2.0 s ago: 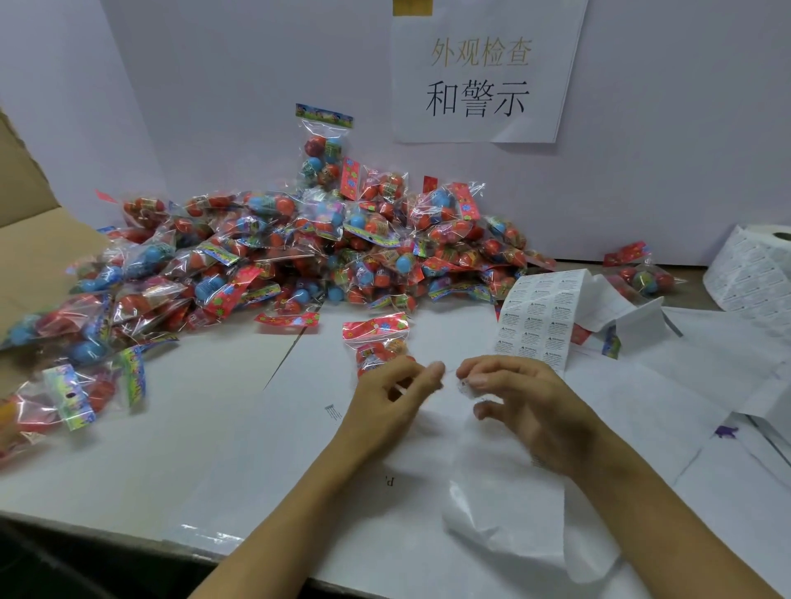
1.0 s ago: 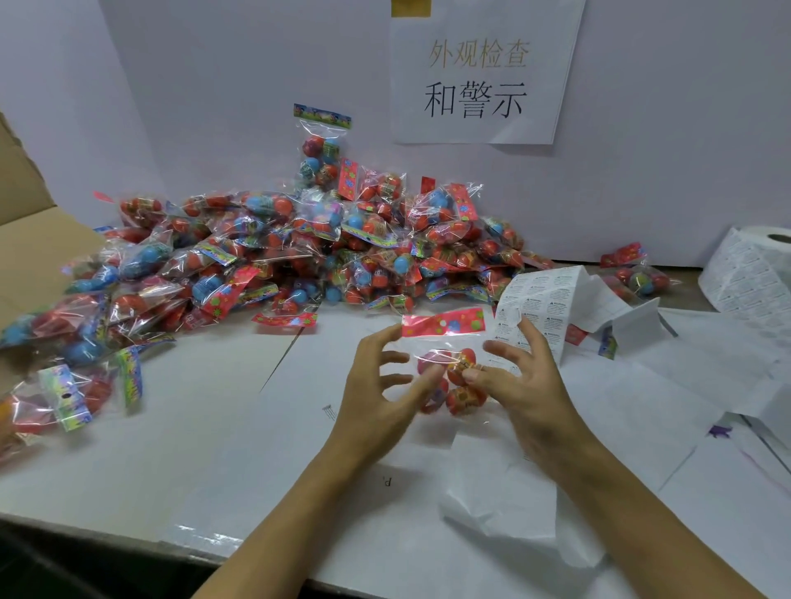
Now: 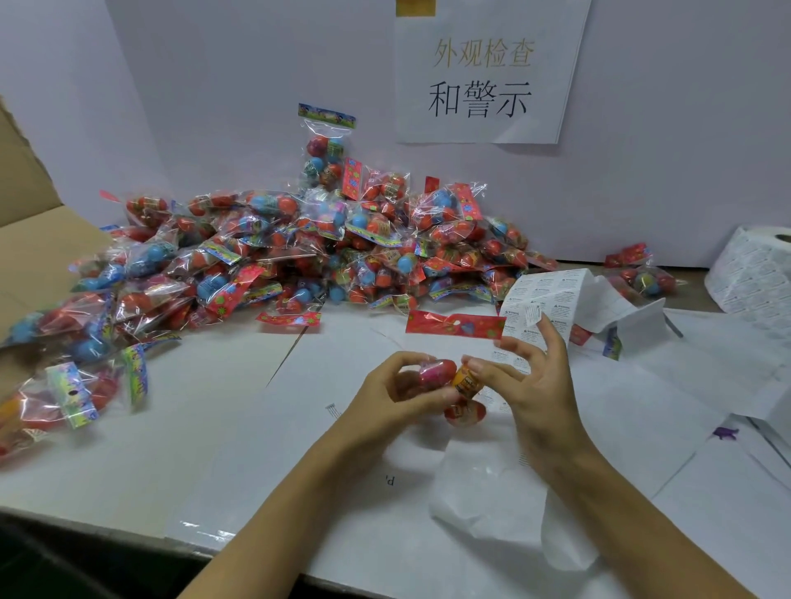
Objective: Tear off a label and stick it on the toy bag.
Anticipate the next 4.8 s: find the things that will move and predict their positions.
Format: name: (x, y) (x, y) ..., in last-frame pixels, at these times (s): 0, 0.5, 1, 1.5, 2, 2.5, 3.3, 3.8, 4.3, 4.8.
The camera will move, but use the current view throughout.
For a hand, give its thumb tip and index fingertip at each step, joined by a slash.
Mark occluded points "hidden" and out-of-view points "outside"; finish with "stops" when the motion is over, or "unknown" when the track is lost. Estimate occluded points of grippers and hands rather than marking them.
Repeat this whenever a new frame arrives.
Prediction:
toy bag with red, pink and orange eggs: (454, 371) (421, 344) (420, 346) (419, 348) (412, 348) (417, 349) (411, 339) (410, 341) (423, 350) (413, 344)
small white label: (534, 314) (477, 350) (445, 383) (445, 387) (445, 382) (444, 390) (435, 376) (436, 376) (440, 388) (441, 379)
left hand: (457, 392)/(443, 363) (431, 375)/(420, 343) (426, 382)/(421, 348) (446, 393)/(420, 345) (438, 392)/(412, 347) (440, 377)/(418, 342) (434, 369)/(412, 336) (423, 368)/(413, 341) (450, 402)/(426, 344) (436, 373)/(418, 342)
right hand: (471, 359)/(538, 310) (480, 357)/(480, 348) (448, 385)/(482, 317) (444, 386)/(475, 324) (459, 368)/(474, 334) (451, 379)/(453, 386) (446, 376)/(455, 377) (455, 380)/(453, 384) (450, 370)/(458, 395) (442, 381)/(450, 389)

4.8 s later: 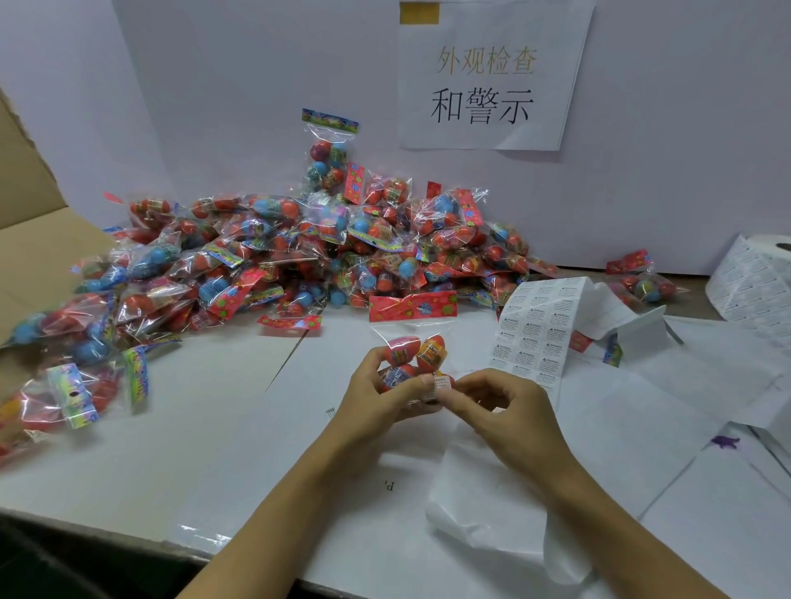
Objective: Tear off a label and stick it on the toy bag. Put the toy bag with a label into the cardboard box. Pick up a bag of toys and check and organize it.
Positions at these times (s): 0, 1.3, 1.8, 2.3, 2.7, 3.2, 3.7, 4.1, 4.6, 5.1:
toy bag with red, pink and orange eggs: (414, 350) (725, 551) hidden hidden hidden hidden hidden hidden hidden hidden
small white label: (441, 384) outside hidden hidden hidden hidden hidden hidden hidden hidden
toy bag with blue and red eggs: (297, 309) (297, 309) (297, 309) (297, 309) (297, 309) (299, 312) (403, 368) (416, 386) (445, 365) (437, 368)
right hand: (442, 386)/(450, 395) (774, 586)/(768, 572) outside (438, 393)/(439, 397) (435, 392)/(436, 395) (438, 395)/(436, 390) (457, 373)/(455, 371) (450, 359)/(438, 369) (455, 359)/(449, 368) (454, 369)/(443, 382)

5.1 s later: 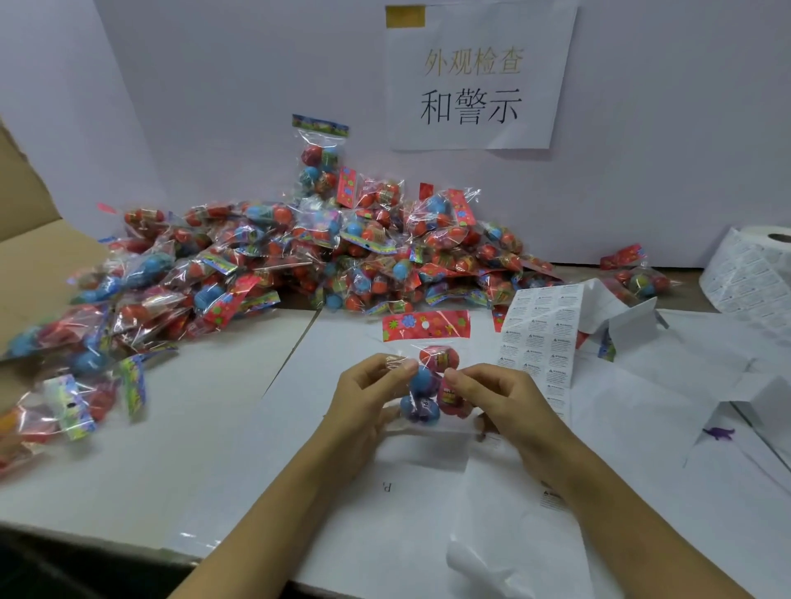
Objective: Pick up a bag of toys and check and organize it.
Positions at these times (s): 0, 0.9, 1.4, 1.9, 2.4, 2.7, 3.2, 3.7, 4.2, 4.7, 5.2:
toy bag with blue and red eggs: (428, 369) (437, 395) (428, 399) (435, 400) (442, 398) (433, 400) (429, 385) (450, 368) (443, 359) (428, 348) (441, 342)
left hand: (422, 357)/(423, 367) (433, 388)/(433, 384) (429, 365)/(440, 365) (431, 385)/(437, 381) (445, 397)/(443, 387) (432, 380)/(433, 384) (407, 352)/(433, 377) (438, 385)/(439, 383) (430, 379)/(431, 372) (432, 374)/(418, 363) (413, 365)/(406, 351)
right hand: (447, 369)/(438, 382) (441, 378)/(448, 399) (433, 402)/(441, 416) (449, 373)/(439, 373) (451, 370)/(446, 380) (445, 384)/(439, 380) (452, 366)/(437, 381) (468, 348)/(451, 364) (458, 362)/(447, 370) (456, 367)/(467, 378) (469, 373)/(458, 360)

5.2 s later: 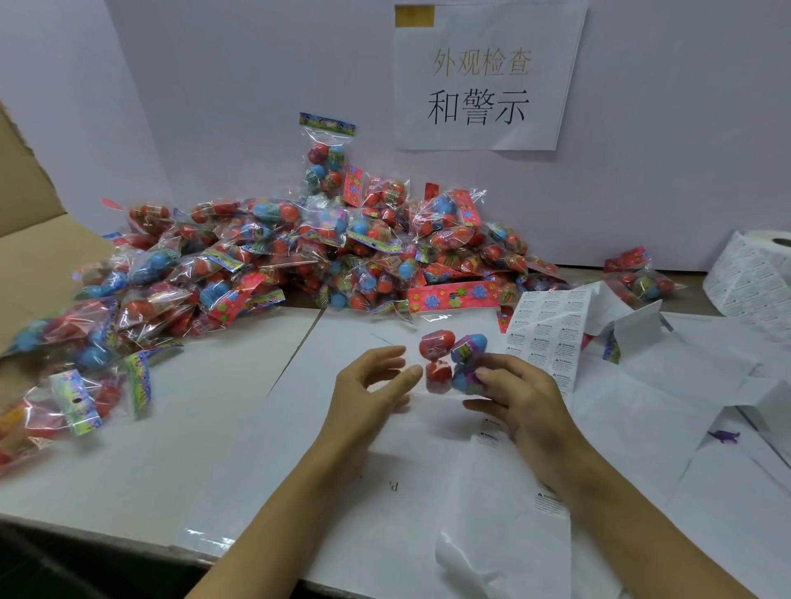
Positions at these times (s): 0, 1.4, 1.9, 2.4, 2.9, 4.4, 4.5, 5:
toy bag with blue and red eggs: (452, 342) (437, 346) (441, 342) (438, 337) (435, 334) (445, 332) (453, 324) (442, 330)
left hand: (420, 365)/(413, 350) (420, 362)/(421, 351) (448, 390)/(437, 357) (438, 374)/(443, 359) (421, 374)/(437, 355) (433, 387)/(434, 340) (445, 402)/(445, 339) (445, 369)/(445, 392)
right hand: (476, 373)/(465, 361) (466, 366)/(475, 345) (450, 388)/(471, 402) (461, 370)/(456, 404) (493, 342)/(452, 391) (441, 376)/(454, 361) (431, 390)/(453, 348) (470, 358)/(457, 344)

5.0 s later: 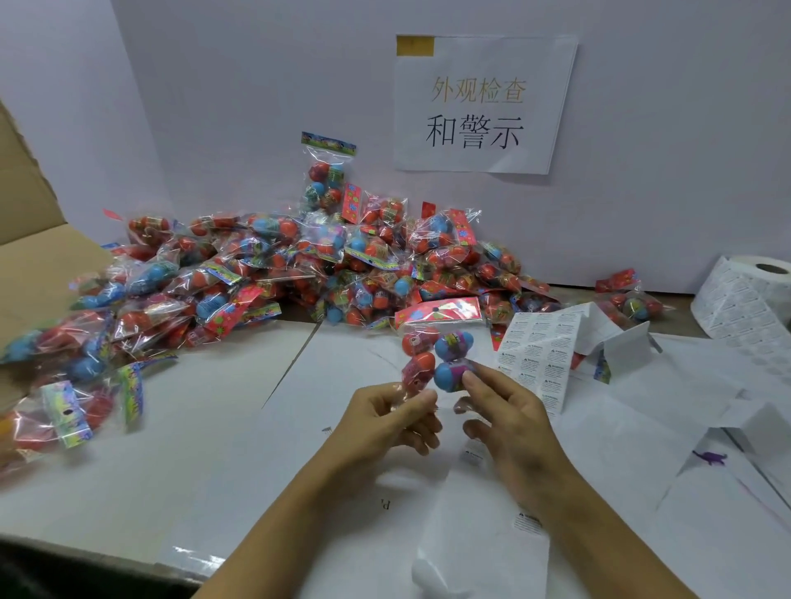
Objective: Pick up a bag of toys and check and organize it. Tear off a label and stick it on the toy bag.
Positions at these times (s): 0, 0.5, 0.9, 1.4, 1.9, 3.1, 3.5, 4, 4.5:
toy bag with blue and red eggs: (436, 348) (441, 347) (454, 358) (436, 372) (442, 409) (396, 375) stops
long white strip of labels: (536, 366) (536, 366) (536, 366) (536, 366) (536, 366) (537, 363) (533, 365) (457, 327) (456, 333)
left hand: (438, 387)/(438, 410) (421, 381)/(438, 395) (443, 405)/(412, 361) (431, 380)/(428, 395) (432, 393)/(433, 403) (394, 394)/(366, 354) (488, 530)/(460, 472) (424, 400)/(411, 390) (419, 446)/(426, 390)
right hand: (463, 376)/(450, 362) (464, 377)/(475, 337) (455, 393)/(476, 342) (465, 373)/(476, 353) (449, 390)/(437, 402) (516, 351)/(489, 369) (540, 349)/(504, 366) (482, 377)/(477, 378) (445, 424)/(452, 415)

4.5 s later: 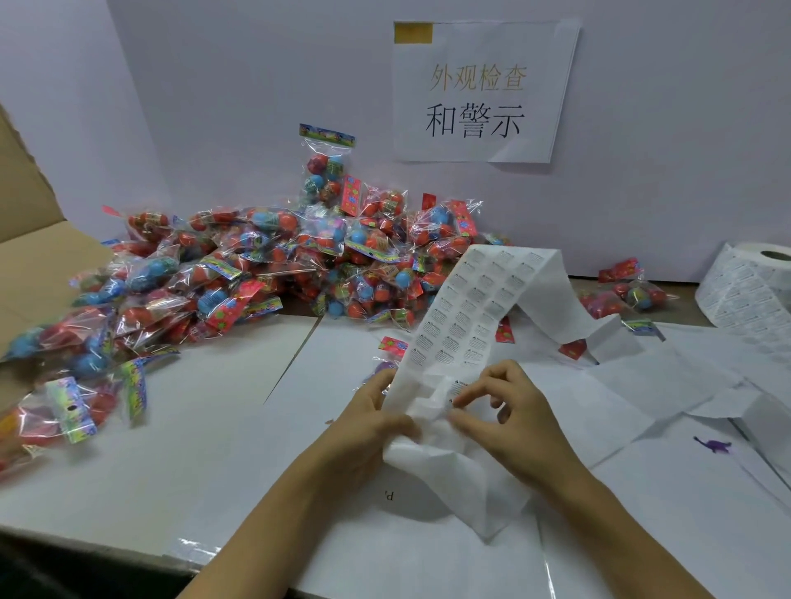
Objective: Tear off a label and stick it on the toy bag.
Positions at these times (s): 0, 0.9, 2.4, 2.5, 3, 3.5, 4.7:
toy bag with blue and red eggs: (391, 357) (391, 357) (391, 357) (391, 357) (391, 357) (399, 369) (448, 398)
small white label: hidden (449, 419) (478, 381) (459, 390) (454, 391) (495, 333) (516, 321)
long white strip of labels: (457, 324) (447, 331) (547, 349) stops
left hand: (422, 437)/(428, 382) (448, 428)/(422, 374) (447, 400)/(465, 409) (438, 384)/(459, 399) (436, 383)/(451, 396) (421, 402)/(388, 358) (444, 388)/(436, 380)
right hand: (448, 415)/(455, 406) (447, 416)/(457, 424) (479, 380)/(489, 394) (463, 391)/(473, 400) (459, 380)/(455, 391) (483, 366)/(494, 341) (459, 385)/(508, 327)

